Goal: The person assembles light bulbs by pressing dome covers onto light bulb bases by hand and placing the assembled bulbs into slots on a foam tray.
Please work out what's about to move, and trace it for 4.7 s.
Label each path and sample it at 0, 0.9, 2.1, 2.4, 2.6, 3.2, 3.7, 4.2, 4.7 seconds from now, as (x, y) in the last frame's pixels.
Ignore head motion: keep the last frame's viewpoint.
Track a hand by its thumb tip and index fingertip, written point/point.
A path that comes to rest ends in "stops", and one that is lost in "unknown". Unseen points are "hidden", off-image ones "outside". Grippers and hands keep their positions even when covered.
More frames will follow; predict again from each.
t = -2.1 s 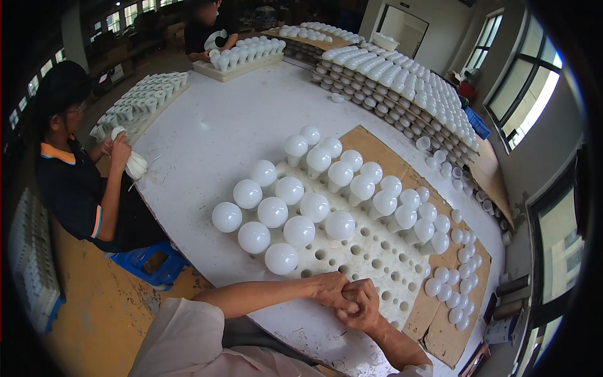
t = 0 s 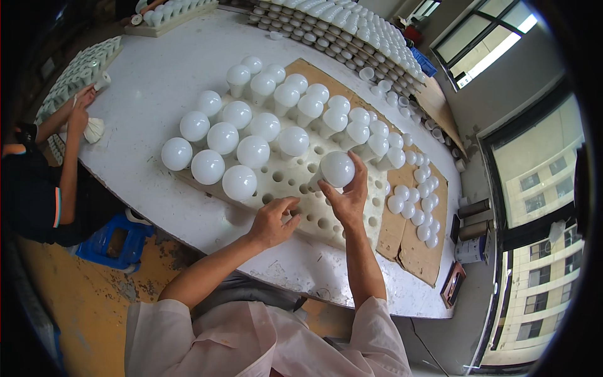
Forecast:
white dome cover: (336, 169) (408, 209) (411, 212) (411, 212) (411, 212) hidden hidden hidden hidden
white dome cover: (407, 139) (407, 139) (407, 139) (407, 139) (407, 139) (399, 156) hidden hidden hidden
white dome cover: (371, 117) (371, 117) (371, 117) (371, 117) (371, 117) (371, 117) (369, 120) (376, 133) (395, 177)
white dome cover: hidden hidden (370, 128) (370, 128) (370, 128) (370, 128) (370, 128) (383, 151) (395, 176)
white dome cover: (410, 157) (410, 157) (415, 165) (398, 179) (391, 189) hidden hidden hidden hidden
white dome cover: (418, 159) (418, 159) (423, 166) (406, 172) (396, 175) hidden hidden hidden hidden
white dome cover: (425, 159) (425, 159) (430, 159) (416, 165) (409, 172) hidden hidden hidden hidden
left hand: (297, 218)/(295, 199) (286, 221)/(293, 205) (298, 217)/(304, 209) (301, 213)/(307, 205) (303, 212)/(308, 204) (303, 217)/(311, 209) (306, 218)/(313, 209) (304, 217)/(310, 210) (301, 213)/(308, 204)
right hand: (315, 187)/(345, 155) (400, 205)/(414, 197) (414, 164)/(415, 160) (402, 178)/(406, 172) (405, 174)/(411, 165) (395, 147)/(401, 144) (361, 134)/(363, 120) (370, 150)/(369, 137) (389, 180)/(394, 171)

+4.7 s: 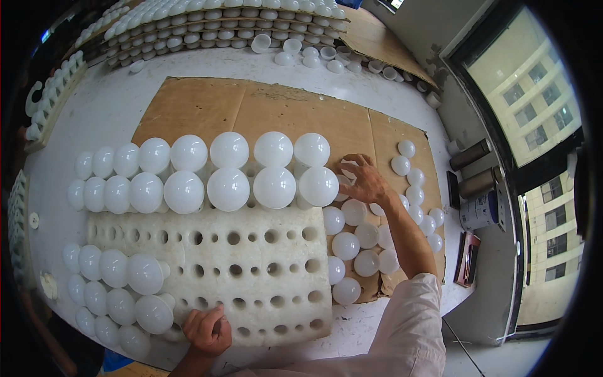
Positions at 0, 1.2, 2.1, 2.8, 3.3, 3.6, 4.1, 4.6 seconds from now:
white dome cover: hidden hidden (433, 208) (308, 223) (297, 230) stops
left hand: (220, 319)/(219, 311) (215, 309)/(217, 305) (232, 299)/(228, 297) (206, 336)/(201, 333) stops
right hand: (338, 187)/(342, 164) (420, 218)/(428, 207) (434, 212)/(430, 199) (300, 230)/(315, 195) (289, 236)/(300, 203) (284, 239)/(297, 205) stops

